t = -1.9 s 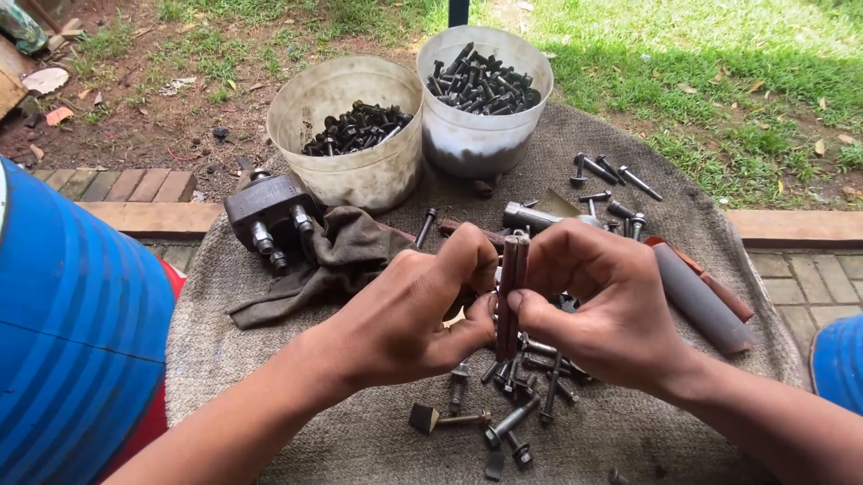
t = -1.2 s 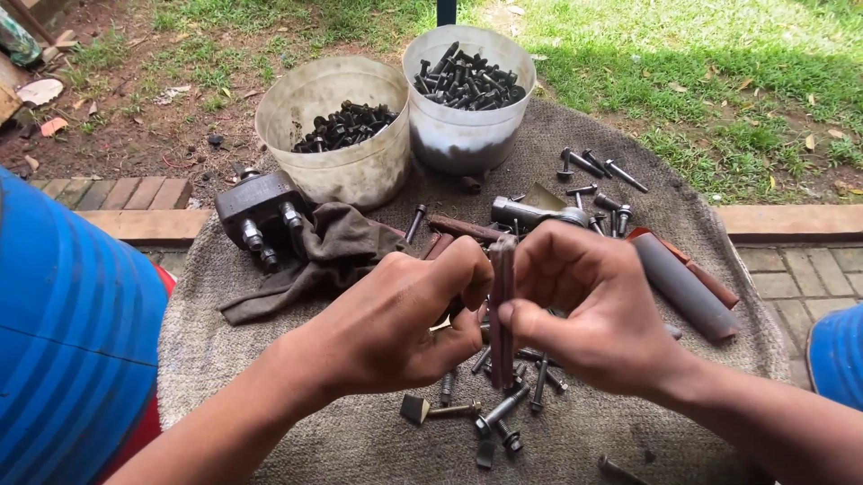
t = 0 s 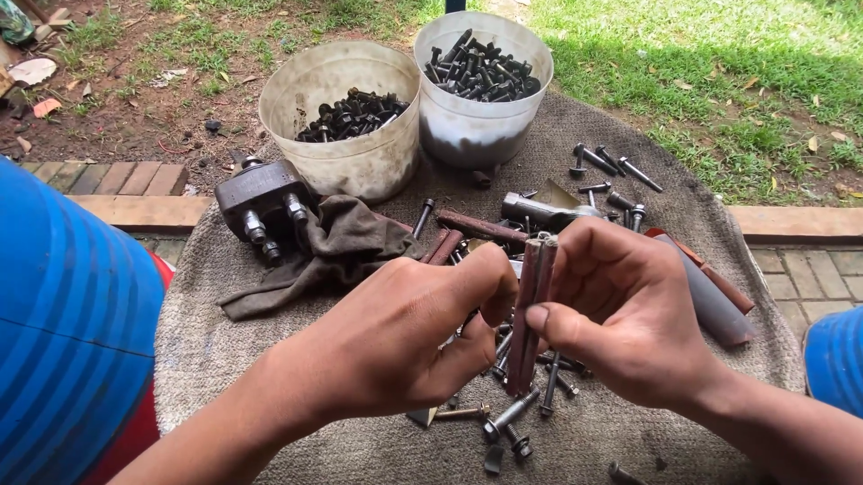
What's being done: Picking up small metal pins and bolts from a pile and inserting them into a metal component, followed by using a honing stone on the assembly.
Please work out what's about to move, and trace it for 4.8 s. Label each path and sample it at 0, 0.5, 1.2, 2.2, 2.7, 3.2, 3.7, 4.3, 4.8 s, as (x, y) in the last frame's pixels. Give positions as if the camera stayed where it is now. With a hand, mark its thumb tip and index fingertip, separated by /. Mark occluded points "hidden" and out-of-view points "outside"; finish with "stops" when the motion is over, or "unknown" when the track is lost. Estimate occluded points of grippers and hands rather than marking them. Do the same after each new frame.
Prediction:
folded reddish sandpaper roll: (531, 313) (532, 312) (559, 299) (523, 275) (556, 252) (549, 259) (534, 294) (535, 307) (538, 305)
small steel flange bolt: hidden hidden (511, 297) (507, 298) (506, 289) (512, 274) (500, 277) (512, 299) (509, 306)
left hand: (482, 330)/(486, 312) (491, 341)/(496, 320) (513, 314)/(513, 287) (524, 317)/(524, 246) (527, 301)/(525, 224) (527, 293)/(528, 266) (515, 287)/(511, 277) (522, 312)/(523, 306) (518, 322)/(520, 319)
right hand: (526, 315)/(546, 290) (525, 310)/(543, 288) (559, 309)/(572, 276) (525, 304)/(525, 279) (555, 277)/(561, 261) (552, 276)/(551, 266) (534, 295)/(539, 285) (523, 302)/(542, 296) (525, 294)/(536, 291)

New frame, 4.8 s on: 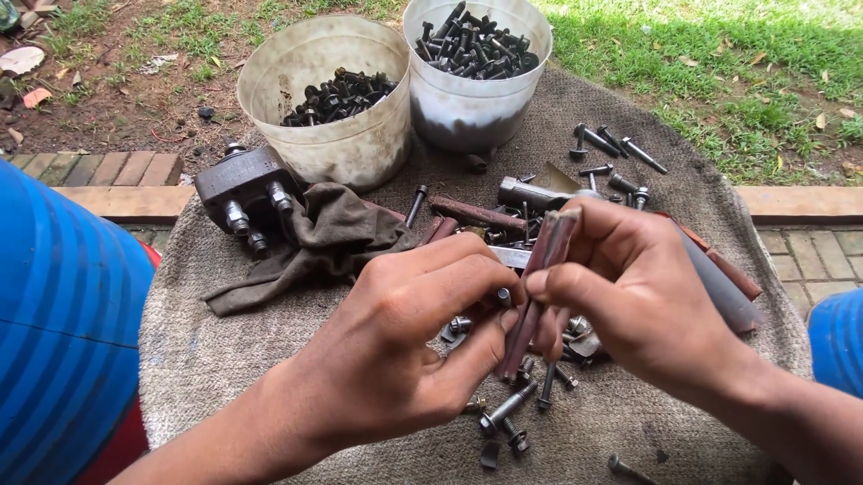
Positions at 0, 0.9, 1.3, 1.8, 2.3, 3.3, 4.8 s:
folded reddish sandpaper roll: (537, 294) (582, 253) (546, 310) (545, 299) (540, 306) (545, 302) (554, 301)
left hand: (514, 314)/(517, 311) (522, 321)/(523, 314) (525, 320)/(530, 308) (525, 312)/(521, 300) (525, 318)/(493, 314) (507, 325)/(495, 336) (527, 321)/(515, 305)
right hand: (523, 282)/(534, 280) (579, 245)/(586, 239) (535, 296)/(539, 286) (536, 288)/(545, 280) (524, 304)/(539, 292) (525, 318)/(550, 307) (543, 303)/(547, 288)

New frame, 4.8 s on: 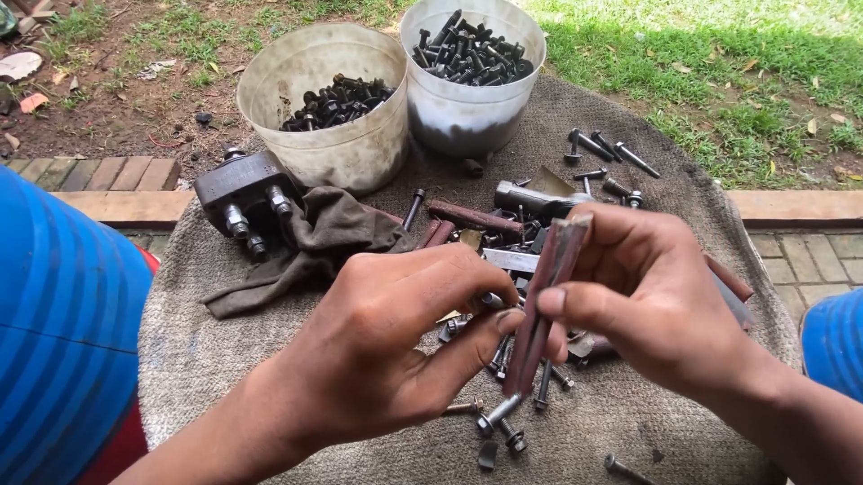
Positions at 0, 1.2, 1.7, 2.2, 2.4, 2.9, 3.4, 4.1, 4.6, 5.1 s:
folded reddish sandpaper roll: (546, 303) (539, 308) (526, 316) (577, 265) (594, 259) (530, 342) (521, 306) (555, 277) (563, 299) (547, 314)
small steel flange bolt: (494, 302) (493, 309) (487, 305) (479, 301) (476, 300) (455, 271) (434, 243) hidden hidden hidden
left hand: (519, 322)/(507, 306) (511, 324)/(509, 311) (518, 324)/(502, 317) (507, 321)/(503, 316) (493, 314)/(494, 312) (509, 331)/(515, 316) (447, 248)/(451, 239) (481, 294)/(498, 275) (488, 300)/(514, 292) (496, 316)/(522, 305)
right hand: (535, 305)/(539, 290) (526, 299)/(544, 292) (515, 315)/(537, 305) (563, 261)/(592, 254) (575, 273)/(607, 247) (541, 397)/(540, 351) (493, 319)/(517, 292) (555, 290)/(566, 253) (568, 308)/(575, 273) (553, 315)/(551, 281)

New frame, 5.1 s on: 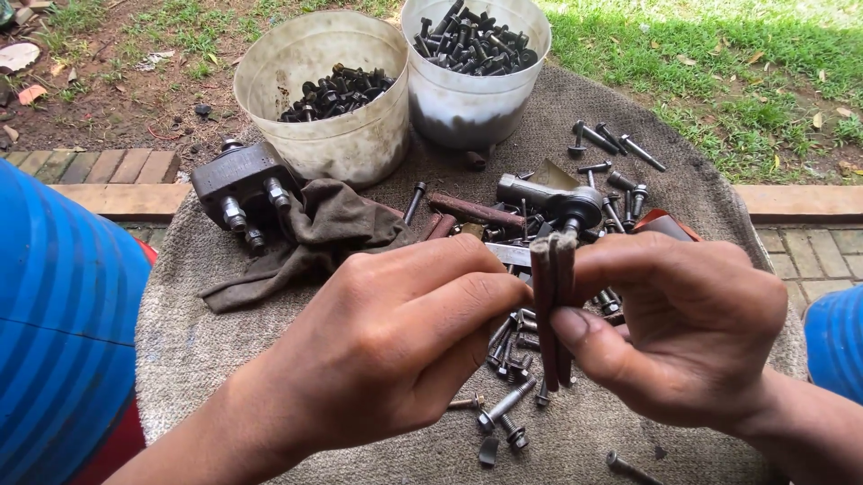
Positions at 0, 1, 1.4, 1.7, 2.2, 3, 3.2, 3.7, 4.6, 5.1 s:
folded reddish sandpaper roll: (553, 307) (550, 292) (557, 278) (545, 278) (545, 283) (582, 315) (579, 310) (574, 324) (555, 316) (552, 302)
small steel flange bolt: hidden hidden hidden hidden hidden (556, 293) (558, 302) (539, 296) (539, 296) (532, 294)
left hand: (502, 310)/(529, 298) (509, 310)/(526, 291) (532, 321)/(550, 307) (528, 315)/(546, 296) (513, 310)/(517, 283) (526, 347)/(524, 340) (542, 356)/(516, 352) (541, 347)/(502, 333) (518, 354)/(512, 351) (522, 353)/(509, 336)
right hand: (559, 309)/(557, 274) (549, 291)/(564, 258) (556, 281)/(574, 260) (537, 291)/(562, 269) (547, 283)/(569, 269) (570, 342)/(611, 311) (691, 385)/(622, 312) (694, 395)/(611, 322) (550, 341)/(576, 315) (537, 307)/(551, 274)

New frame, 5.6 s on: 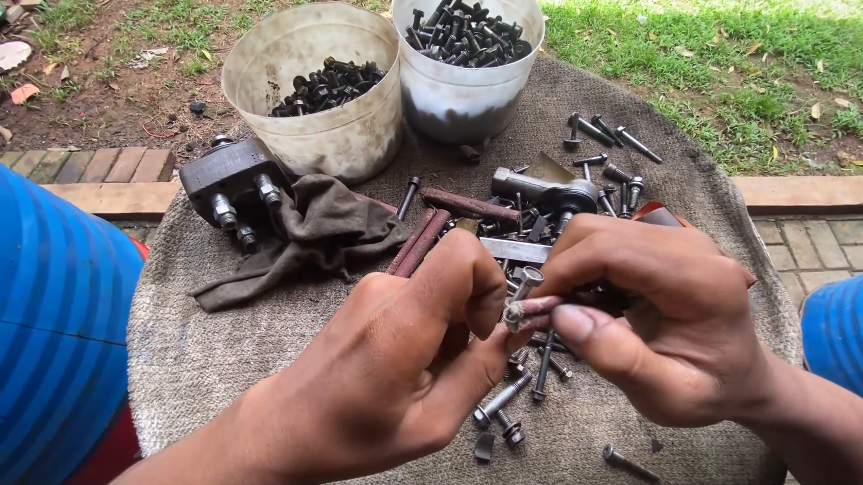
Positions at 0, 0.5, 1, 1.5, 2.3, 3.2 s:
folded reddish sandpaper roll: (546, 309) (540, 305) (536, 303) (572, 240) (550, 293) (528, 302)
small steel flange bolt: (523, 288) (530, 282) (529, 281) (499, 273) (522, 302) (475, 236)
left hand: (506, 344)/(484, 325) (514, 335)/(473, 319) (511, 332)/(475, 324) (492, 319)/(442, 309) (526, 336)/(470, 333) (476, 271)/(486, 203)
right hand: (559, 311)/(540, 302) (556, 300)/(549, 305) (552, 300)/(545, 310) (574, 229)/(564, 246) (565, 306)/(589, 284) (486, 299)/(493, 278)

